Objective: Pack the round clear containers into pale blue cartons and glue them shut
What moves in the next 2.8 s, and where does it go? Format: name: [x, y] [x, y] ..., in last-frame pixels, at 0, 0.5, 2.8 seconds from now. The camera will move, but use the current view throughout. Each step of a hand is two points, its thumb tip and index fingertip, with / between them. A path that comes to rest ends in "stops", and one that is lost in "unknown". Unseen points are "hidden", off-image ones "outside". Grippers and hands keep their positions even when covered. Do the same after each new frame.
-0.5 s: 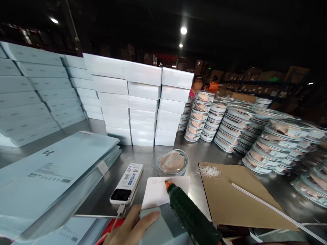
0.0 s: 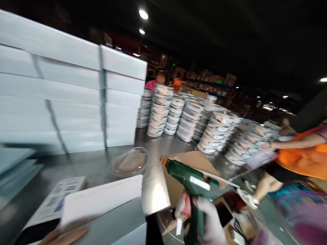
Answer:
pale blue carton: hidden [117, 236] [131, 191]
green glue gun: [192, 181] [174, 172] [174, 172]
round clear container: [129, 163] [129, 163] [144, 157]
right hand: [176, 181]/[171, 182] [176, 206]/[180, 174] [168, 131]/[161, 133]

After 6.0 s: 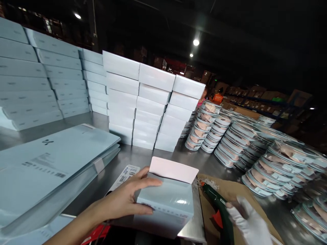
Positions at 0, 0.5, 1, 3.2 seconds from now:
stack of pale blue cartons: [148, 109] [148, 109] [148, 109] [116, 88]
left hand: [150, 211]/[161, 184] [154, 210]/[161, 201] [147, 173]/[150, 163] [70, 99]/[66, 101]
right hand: [222, 207]/[224, 195] [180, 230]/[178, 204] [188, 228]/[192, 192] [148, 140]/[150, 140]

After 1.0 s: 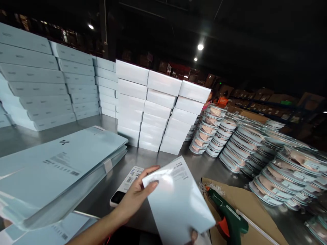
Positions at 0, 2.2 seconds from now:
stack of pale blue cartons: [157, 112] [136, 99]
left hand: [154, 176]/[156, 166] [83, 103]/[80, 105]
right hand: [193, 233]/[197, 197] [153, 143]/[155, 142]

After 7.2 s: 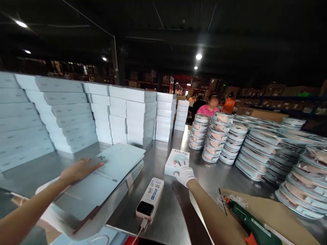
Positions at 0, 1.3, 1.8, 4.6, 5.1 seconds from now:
pale blue carton: [100, 176] [190, 216] [194, 185] [196, 239] outside
left hand: [100, 159]/[97, 157] [183, 197]/[188, 187] [187, 187]/[187, 183] outside/[190, 233] unknown
right hand: [175, 173]/[175, 163] [230, 217]/[224, 211] [240, 192]/[272, 166] unknown

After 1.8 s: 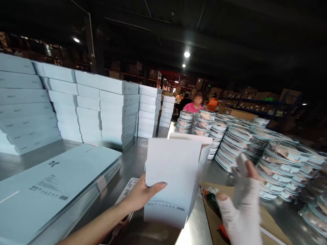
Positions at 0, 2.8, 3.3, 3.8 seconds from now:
pale blue carton: [174, 180] [173, 233] [170, 241] outside
green glue gun: [215, 204] hidden hidden [234, 220]
left hand: [165, 183]/[167, 179] outside/[168, 229] unknown

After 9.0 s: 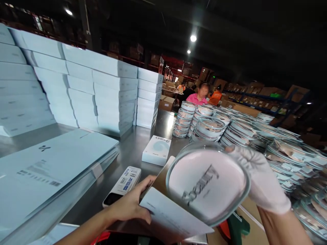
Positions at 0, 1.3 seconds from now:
right hand: [217, 161]/[215, 165] [256, 229]/[256, 229]

